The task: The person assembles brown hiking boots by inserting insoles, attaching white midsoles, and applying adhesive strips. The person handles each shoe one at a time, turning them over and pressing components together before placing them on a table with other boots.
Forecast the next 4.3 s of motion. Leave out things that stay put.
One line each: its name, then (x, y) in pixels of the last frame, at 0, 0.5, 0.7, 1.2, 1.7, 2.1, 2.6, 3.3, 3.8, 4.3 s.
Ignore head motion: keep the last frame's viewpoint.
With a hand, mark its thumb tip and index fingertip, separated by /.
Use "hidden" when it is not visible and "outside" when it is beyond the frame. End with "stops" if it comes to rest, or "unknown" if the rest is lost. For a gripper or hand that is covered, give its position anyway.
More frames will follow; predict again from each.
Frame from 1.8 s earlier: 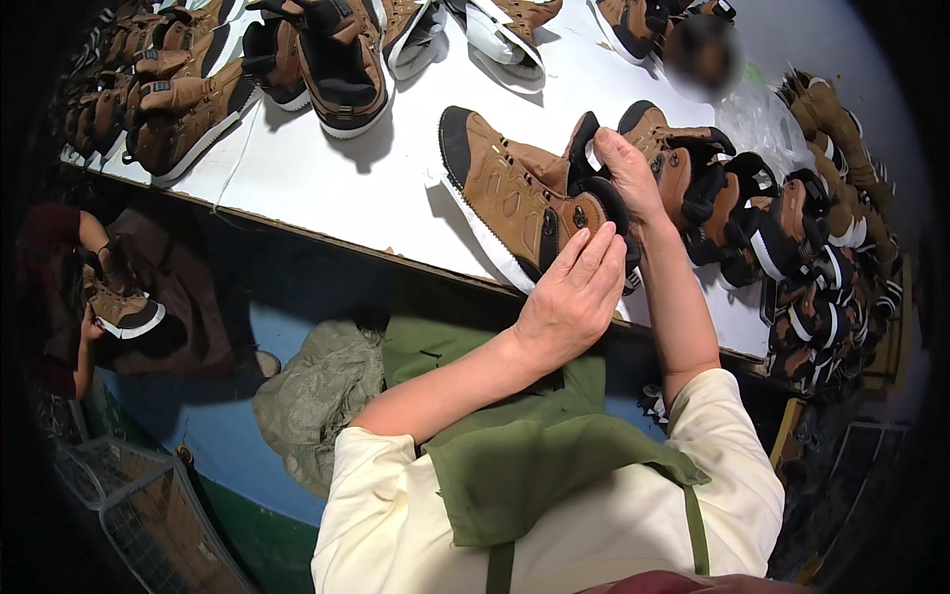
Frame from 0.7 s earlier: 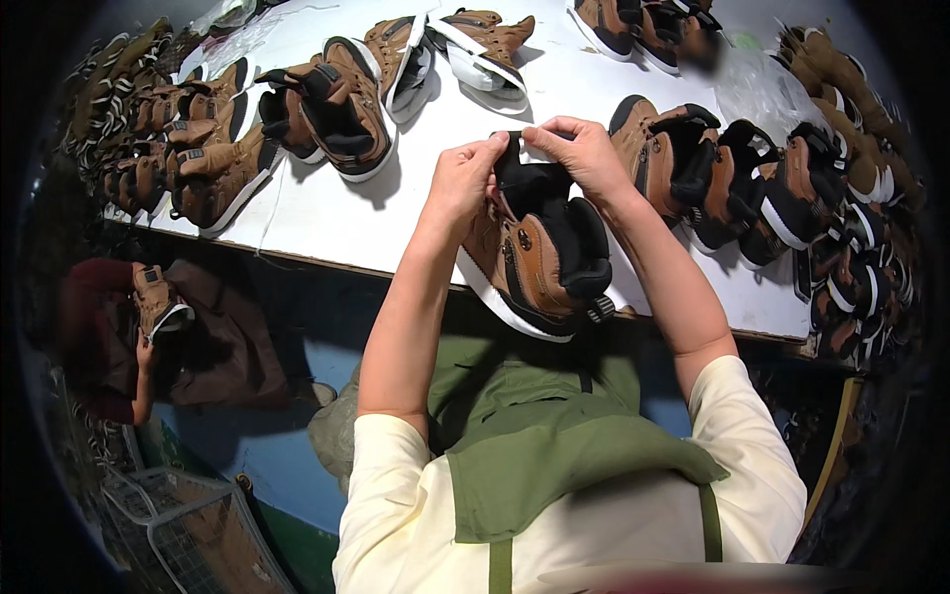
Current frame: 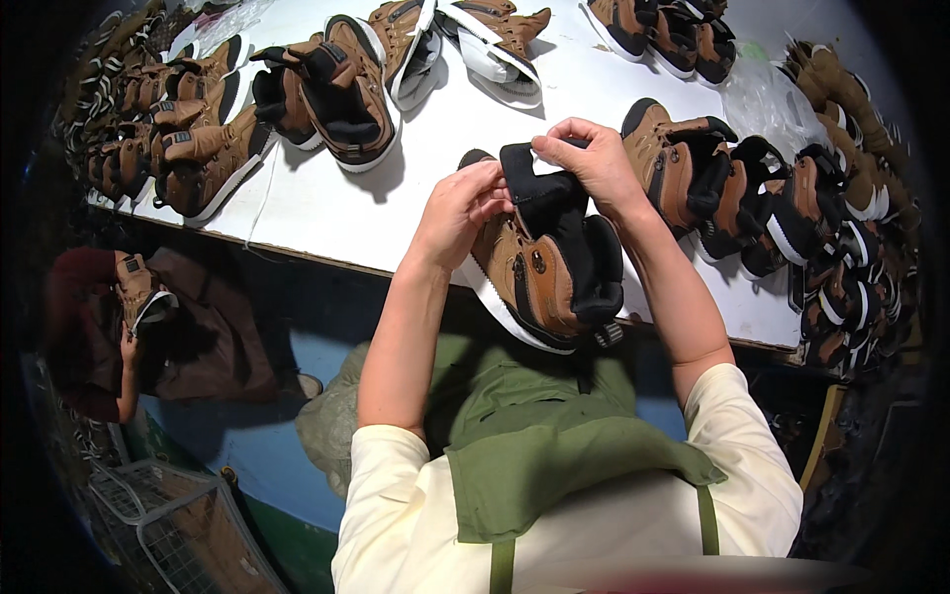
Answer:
left hand: (497, 164)/(517, 167) (525, 220)/(521, 198) (524, 221)/(521, 201) (526, 215)/(519, 211) (506, 209)/(516, 208) (514, 221)/(514, 212) (522, 237)/(517, 219) (521, 240)/(519, 227) (522, 228)/(486, 203) (488, 166)/(491, 183)
right hand: (534, 142)/(541, 150) (531, 149)/(538, 154) (530, 150)/(537, 158) (529, 155)/(536, 161) (527, 160)/(535, 165) (528, 160)/(536, 165) (529, 162)/(536, 166) (529, 165)/(536, 169) (528, 165)/(533, 170) (556, 240)/(539, 187)

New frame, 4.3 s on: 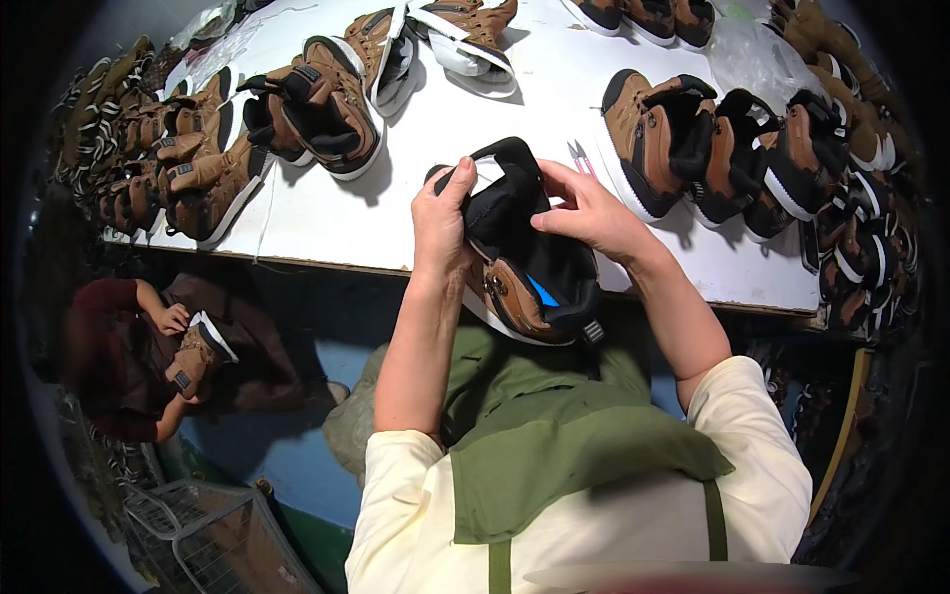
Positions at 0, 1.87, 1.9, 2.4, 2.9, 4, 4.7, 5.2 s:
brown hiking boot with black toe and white sole: (520, 245) (541, 202) (540, 202) (546, 202) (533, 191) (518, 207) (521, 199) (505, 195)
left hand: (463, 157)/(469, 172) (503, 133)/(497, 135) (502, 132)/(497, 136) (507, 136)/(505, 146) (534, 161)/(509, 137) (500, 232)/(482, 184) (509, 247)/(526, 219) (540, 251)/(532, 243)
right hand: (535, 219)/(516, 170) (582, 107)/(568, 110) (583, 105)/(570, 107) (579, 95)/(570, 112) (597, 90)/(583, 87) (573, 177)/(555, 162) (581, 201)/(568, 192) (555, 239)/(552, 223)

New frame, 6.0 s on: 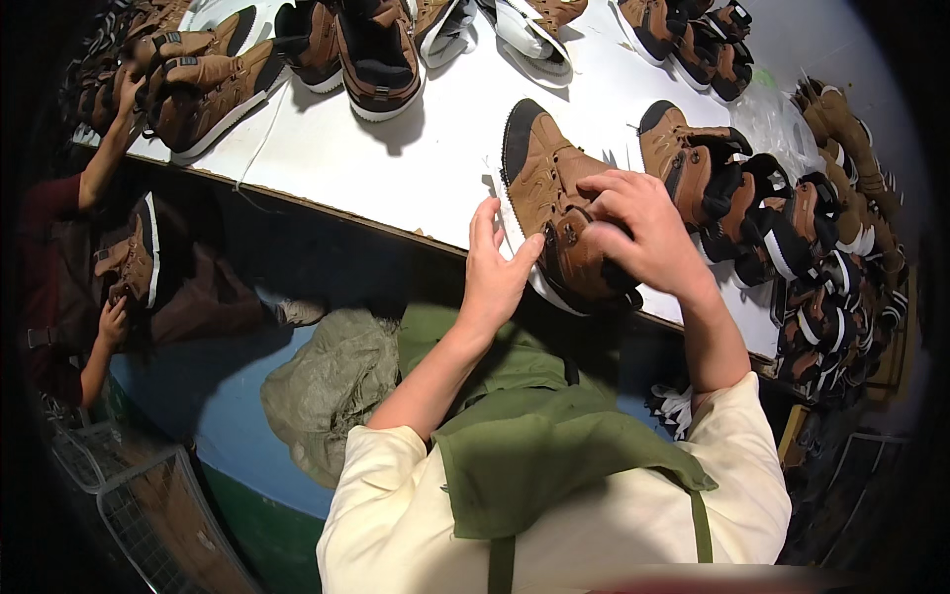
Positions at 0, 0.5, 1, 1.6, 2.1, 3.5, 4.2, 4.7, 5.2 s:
brown hiking boot with black toe and white sole: (561, 208) (581, 206) (581, 209) (578, 209) (579, 206) (587, 206) (580, 208) (575, 202) (578, 210)
left hand: (535, 235)/(493, 198) (535, 203)/(539, 195) (521, 194)/(556, 178) unknown
right hand: (586, 231)/(591, 205) (647, 236)/(648, 223) (662, 215)/(640, 214) (667, 223)/(649, 233) (666, 223)/(646, 231) (663, 211)/(642, 197) (656, 213)/(637, 197) (652, 230)/(638, 235) (656, 226)/(638, 231)

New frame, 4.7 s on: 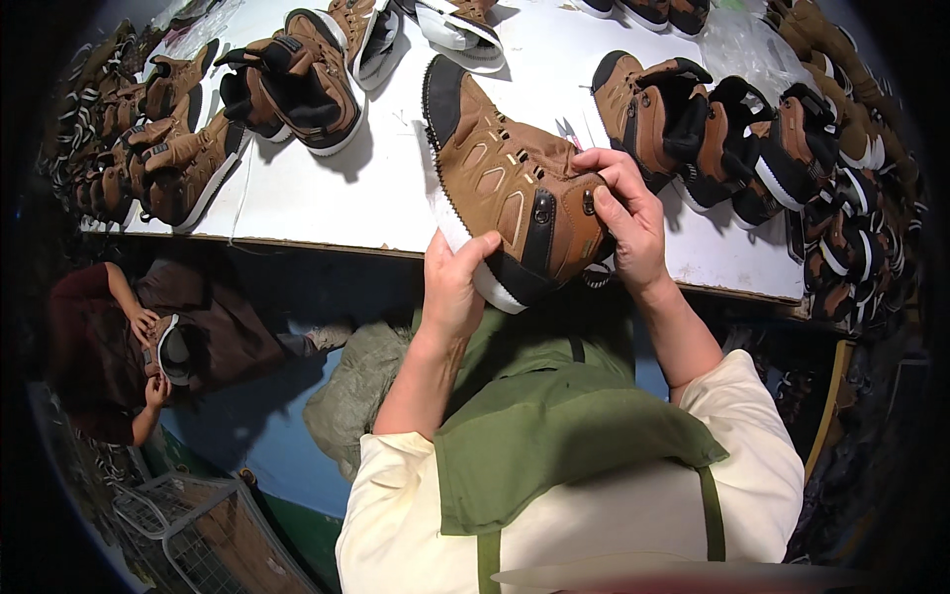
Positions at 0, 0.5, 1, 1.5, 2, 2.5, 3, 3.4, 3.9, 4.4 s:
left hand: (492, 234)/(488, 189) (483, 216)/(495, 192) (473, 211)/(482, 192) (427, 191)/(458, 169) (426, 190)/(458, 166) (433, 166)/(466, 146) (441, 143)/(474, 131) (436, 150)/(471, 137) (450, 164)/(457, 155) (440, 164)/(441, 155)
right hand: (597, 192)/(588, 201) (604, 187)/(589, 196) (600, 192)/(587, 200) (597, 224)/(592, 214) (594, 225)/(591, 216) (597, 183)/(587, 190) (591, 145)/(578, 161) (600, 177)/(589, 186) (573, 224)/(583, 214) (530, 266)/(546, 247)

